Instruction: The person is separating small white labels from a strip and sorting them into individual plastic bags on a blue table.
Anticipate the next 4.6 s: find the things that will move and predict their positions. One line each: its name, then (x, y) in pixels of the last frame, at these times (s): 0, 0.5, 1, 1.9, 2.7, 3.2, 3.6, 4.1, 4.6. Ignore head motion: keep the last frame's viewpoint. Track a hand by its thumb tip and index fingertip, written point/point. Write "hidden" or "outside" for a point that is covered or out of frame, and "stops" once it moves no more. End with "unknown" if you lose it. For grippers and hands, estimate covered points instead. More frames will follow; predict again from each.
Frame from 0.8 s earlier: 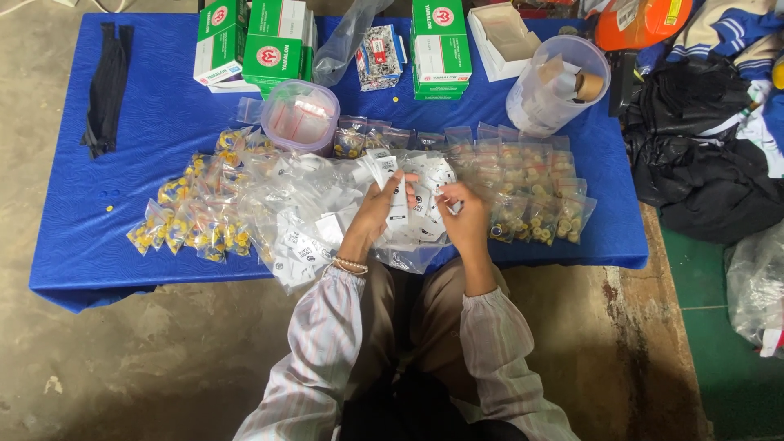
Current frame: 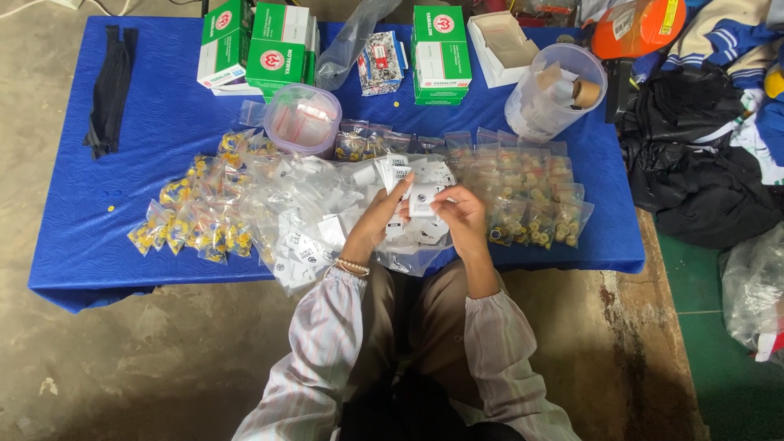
stack of white printed labels: (393, 175) (416, 189) (386, 172) (374, 167) (394, 171) (366, 162) (377, 163) (400, 176) (382, 170)
single white printed label: hidden hidden hidden hidden hidden hidden (434, 217) (431, 205) (417, 194)
left hand: (414, 176)/(413, 194) (441, 211)/(429, 201) (413, 182)/(405, 191) (399, 169)/(410, 164) (423, 172)/(428, 183) (386, 168)/(395, 170) (392, 164)/(402, 179) (431, 190)/(426, 192) (418, 181)/(412, 180)
right hand: (432, 205)/(437, 198) (429, 200)/(441, 179) (433, 207)/(437, 206) (421, 206)/(419, 215) (425, 197)/(406, 199) (411, 221)/(420, 215) (424, 211)/(429, 201) (441, 196)/(451, 196) (420, 208)/(429, 194)

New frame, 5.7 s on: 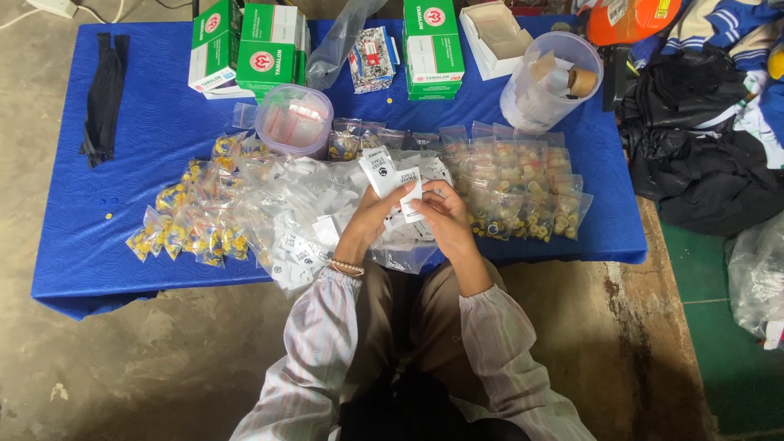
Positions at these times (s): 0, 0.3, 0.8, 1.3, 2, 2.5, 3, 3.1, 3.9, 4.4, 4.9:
stack of white printed labels: (380, 172) (389, 174) (391, 172) (388, 172) (409, 202) (412, 208) (410, 188) (410, 188) (377, 168) (373, 167) (388, 176)
single white printed label: hidden hidden hidden hidden hidden hidden hidden hidden (425, 221) (432, 206) hidden
left hand: (416, 180)/(405, 174) (424, 186)/(419, 178) (415, 182)/(409, 181) (413, 174)/(413, 182) (415, 204)/(405, 216) (411, 207)/(414, 205) (418, 204)/(428, 206) (420, 206)/(426, 211) (392, 170)/(411, 168) (396, 178)/(404, 175) (407, 196)/(416, 193)
right hand: (412, 203)/(423, 190) (402, 206)/(416, 198) (401, 205)/(417, 204) (397, 205)/(416, 206) (412, 197)/(406, 190) (424, 202)/(412, 209) (429, 195)/(439, 163) (415, 199)/(419, 181) (418, 228)/(420, 218) (439, 197)/(437, 188) (442, 213)/(436, 198)

